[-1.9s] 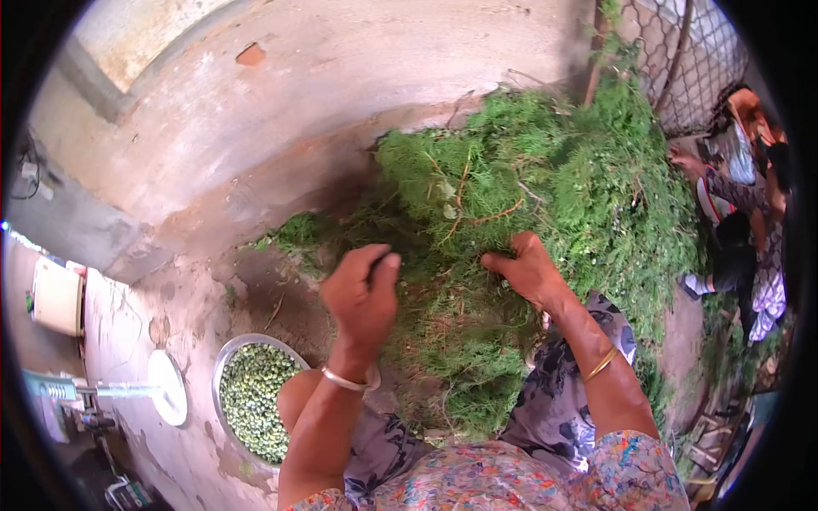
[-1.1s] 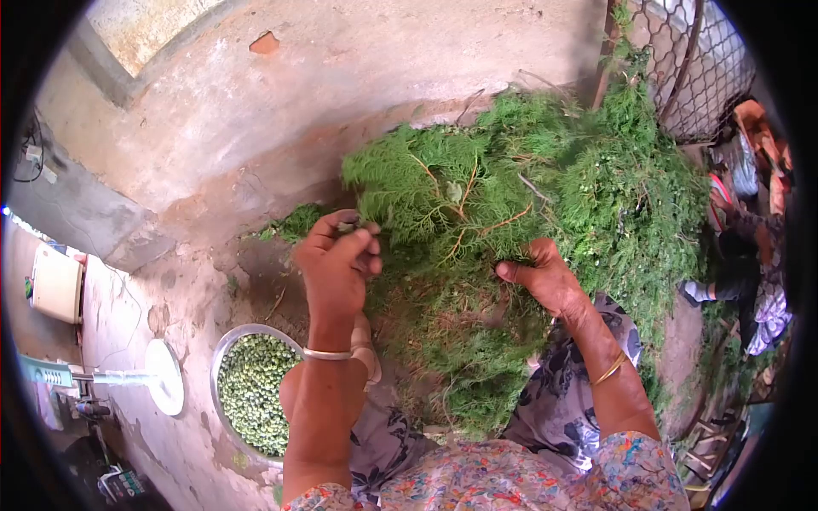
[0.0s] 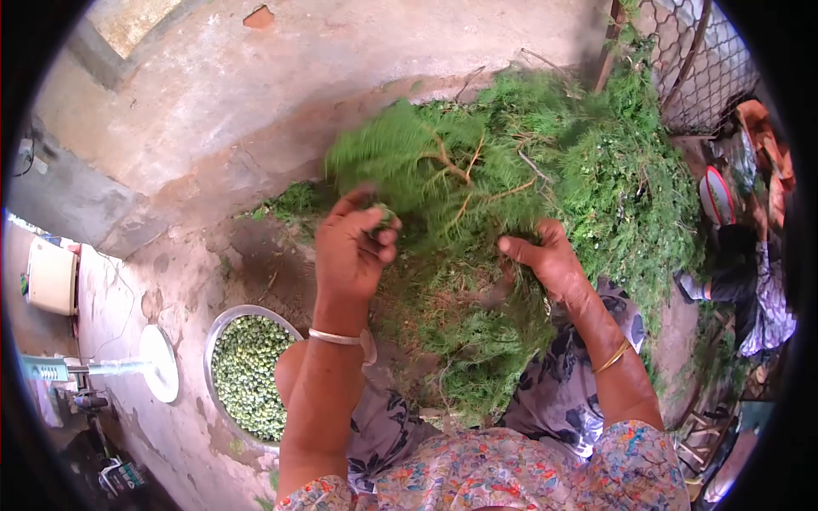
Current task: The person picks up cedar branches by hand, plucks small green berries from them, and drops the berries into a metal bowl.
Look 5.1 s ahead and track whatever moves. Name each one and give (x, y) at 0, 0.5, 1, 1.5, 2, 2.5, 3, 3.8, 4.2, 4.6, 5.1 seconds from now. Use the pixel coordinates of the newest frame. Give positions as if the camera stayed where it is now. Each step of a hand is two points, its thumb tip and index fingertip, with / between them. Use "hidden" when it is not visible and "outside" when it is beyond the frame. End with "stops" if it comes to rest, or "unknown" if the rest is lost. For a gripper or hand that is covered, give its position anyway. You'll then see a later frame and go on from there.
forked cedar branch with orange stem: (470, 198) (465, 196) (481, 187) (471, 202) (460, 211) (566, 190) (610, 182) (560, 194) (585, 195) (566, 185) (472, 204)
handful of small green berries: (381, 220) (424, 238) (466, 256) (460, 257) (454, 258) (447, 259) hidden hidden hidden (464, 259) hidden
left hand: (376, 209)/(375, 195) (465, 238)/(460, 234) (461, 238)/(469, 241) (471, 245)/(473, 256) (471, 250)/(473, 255) (446, 237)/(453, 246) (491, 261)/(486, 257) (523, 287)/(521, 265) (521, 313)/(523, 303) (461, 246)/(470, 242) (485, 265)/(482, 268)
right hand: (494, 245)/(499, 250) (471, 256)/(479, 252) (489, 236)/(495, 239) (491, 250)/(509, 259) (484, 251)/(496, 262) (581, 189)/(573, 196) (624, 206)/(617, 207) (561, 207)/(555, 220) (591, 199)/(582, 216) (568, 213)/(542, 223) (495, 262)/(499, 255)

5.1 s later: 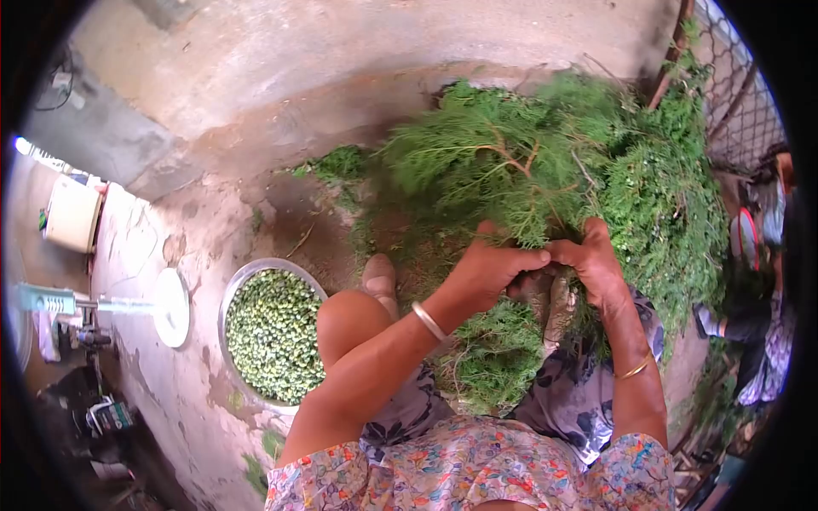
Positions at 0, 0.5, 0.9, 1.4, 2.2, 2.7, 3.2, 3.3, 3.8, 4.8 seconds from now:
forked cedar branch with orange stem: (534, 185) (604, 185) (698, 250) outside hidden hidden hidden hidden hidden hidden
long cedar branch with pale cut stem: hidden hidden hidden hidden (404, 180) (421, 166) (426, 194) (431, 218) (457, 171) (487, 155)
left hand: (538, 246)/(533, 249) (279, 220)/(286, 215) (241, 335)/(227, 325) (417, 267)/(417, 259) (361, 224)/(355, 211) (412, 193)/(403, 170) (442, 243)/(440, 237) (449, 261)/(450, 256) (416, 157)/(418, 144) (369, 173)/(372, 150)
right hand: (548, 244)/(552, 239) (621, 217)/(615, 234) (700, 260)/(689, 262) unknown

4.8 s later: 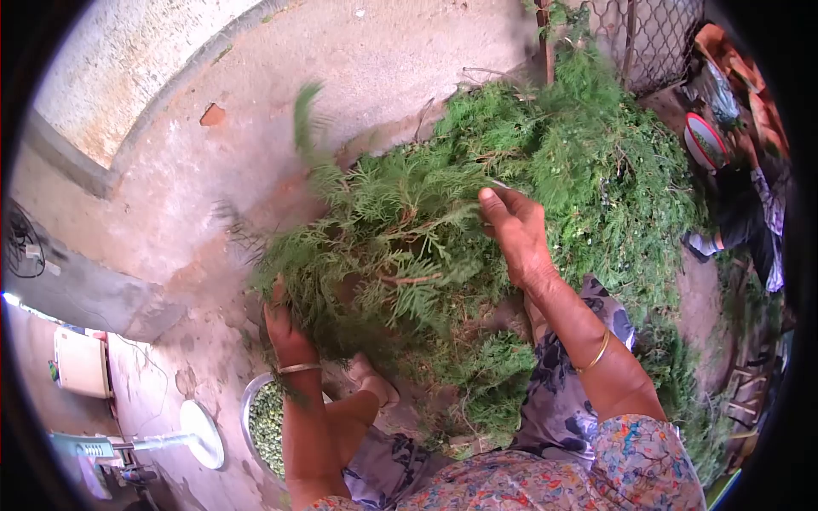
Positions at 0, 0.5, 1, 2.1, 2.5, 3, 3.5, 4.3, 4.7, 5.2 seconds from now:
long cedar branch with pale cut stem: (377, 243) (388, 259) (390, 274) (366, 289) (358, 290) (355, 298) (365, 282) (302, 283) (333, 289) (445, 340)
left hand: (291, 298)/(286, 278) (279, 285)/(285, 263) (275, 277)/(292, 264) (284, 286)/(288, 270) (293, 290)/(299, 273) (289, 284)/(289, 269) (269, 280)/(275, 269) (269, 323)/(260, 311) (310, 300)/(307, 287) (426, 363)/(429, 349)
right hand: (483, 193)/(483, 197) (517, 184)/(527, 178) (521, 210)/(531, 193) (473, 246)/(475, 236) (474, 261)/(475, 255) (466, 252)/(459, 250) (518, 199)/(512, 207) (273, 443)/(266, 425) (246, 423)/(208, 410) (485, 374)/(482, 366)

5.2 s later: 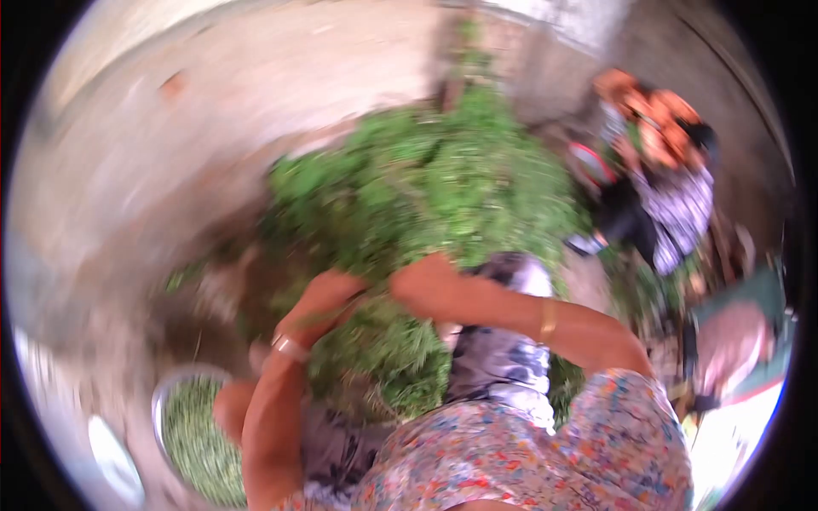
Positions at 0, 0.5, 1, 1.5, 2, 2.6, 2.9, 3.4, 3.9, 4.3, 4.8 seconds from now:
long cedar branch with pale cut stem: (371, 287) (578, 258) hidden hidden hidden hidden hidden hidden hidden hidden hidden
small bunch of cedar sprigs: hidden hidden hidden hidden (306, 305) (332, 270) (344, 198) (355, 220) (345, 217) (342, 227) (337, 229)
left hand: (360, 300)/(361, 289) (311, 251)/(302, 235) (320, 272)/(313, 259) (270, 276)/(261, 270) (312, 327)/(300, 315) (335, 290)/(332, 291) (352, 225)/(352, 221) (369, 255)/(364, 247) (317, 217)/(312, 213) (327, 224)/(327, 227) (308, 219)/(313, 226)
right hand: (415, 299)/(411, 293) (626, 315)/(625, 321) (629, 397)/(626, 403) (506, 214)/(499, 213) (400, 227)/(398, 225) (398, 226)/(400, 227) (371, 230)/(380, 255) (354, 221)/(365, 234) (372, 228)/(357, 217) (374, 238)/(350, 219) (370, 241)/(344, 226)

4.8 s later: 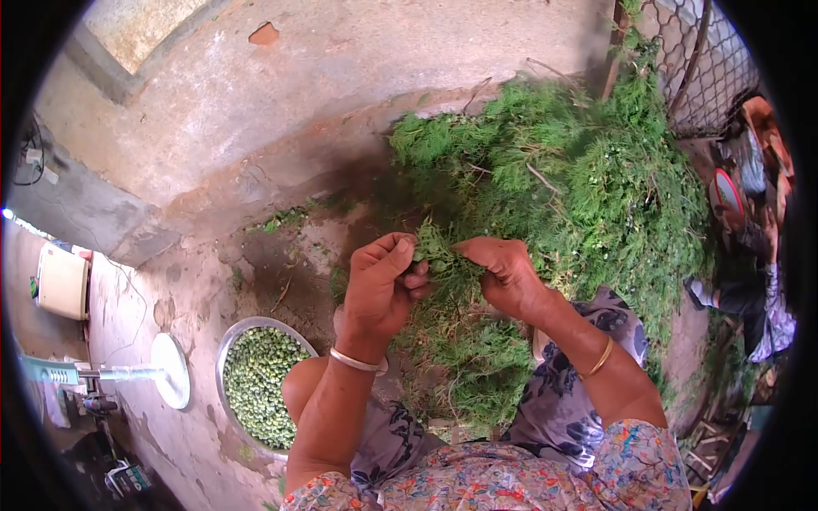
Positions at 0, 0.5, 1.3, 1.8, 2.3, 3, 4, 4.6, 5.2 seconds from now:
small bunch of cedar sprigs: (447, 255) (467, 263) (472, 275) (471, 289) (469, 288) (469, 287) (479, 264) (470, 273) (494, 244)
handful of small green berries: hidden (385, 261) (384, 246) hidden hidden hidden hidden hidden (430, 296)
left hand: (409, 240)/(416, 247) (352, 225)/(378, 234) (384, 230)/(391, 224) (451, 282)/(451, 276) (449, 284)/(449, 287) (450, 284)/(451, 276) (436, 261)/(439, 264) (464, 283)/(459, 288) (429, 275)/(434, 284)
right hand: (487, 272)/(459, 252) (516, 268)/(479, 245) (518, 285)/(485, 269) (508, 289)/(471, 277) (505, 289)/(471, 276) (504, 288)/(474, 272) (485, 274)/(495, 284) (492, 288)/(480, 280) (521, 251)/(513, 245)

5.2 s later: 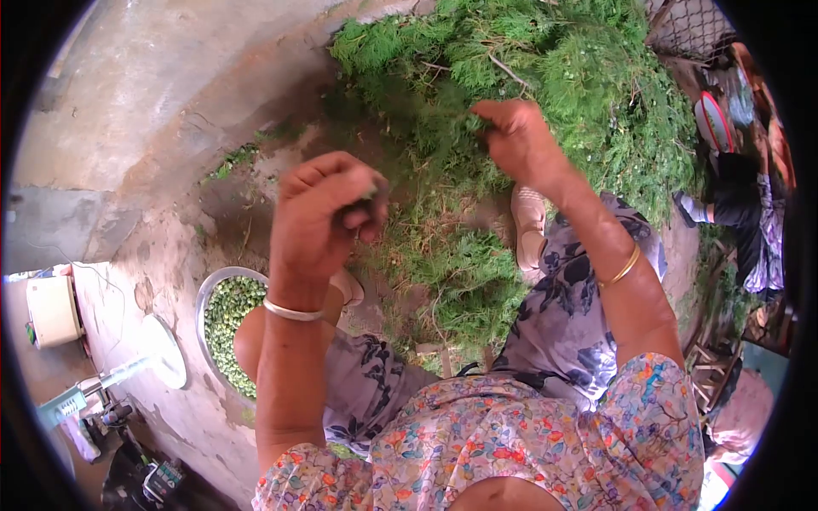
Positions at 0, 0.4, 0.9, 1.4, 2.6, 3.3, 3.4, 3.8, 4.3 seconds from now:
small bunch of cedar sprigs: (454, 132) (458, 133) (484, 144) (518, 147) (527, 171) (530, 171) (532, 165) (497, 156) (478, 155)
handful of small green berries: (368, 198) (220, 243) hidden hidden hidden hidden hidden hidden hidden
left hand: (363, 170)/(372, 181) (209, 226)/(213, 227) (202, 313)/(203, 315) (396, 237)/(397, 208) (438, 252)/(433, 250) (402, 217)/(398, 215) (413, 211)/(410, 211) (483, 171)/(480, 160) (483, 169)/(481, 156)
right hand: (490, 138)/(478, 131) (486, 138)/(490, 134) (519, 155)/(517, 148) (553, 169)/(549, 153) (561, 185)/(543, 155) (557, 185)/(543, 156) (551, 182)/(540, 156) (518, 171)/(520, 155) (498, 182)/(510, 174)

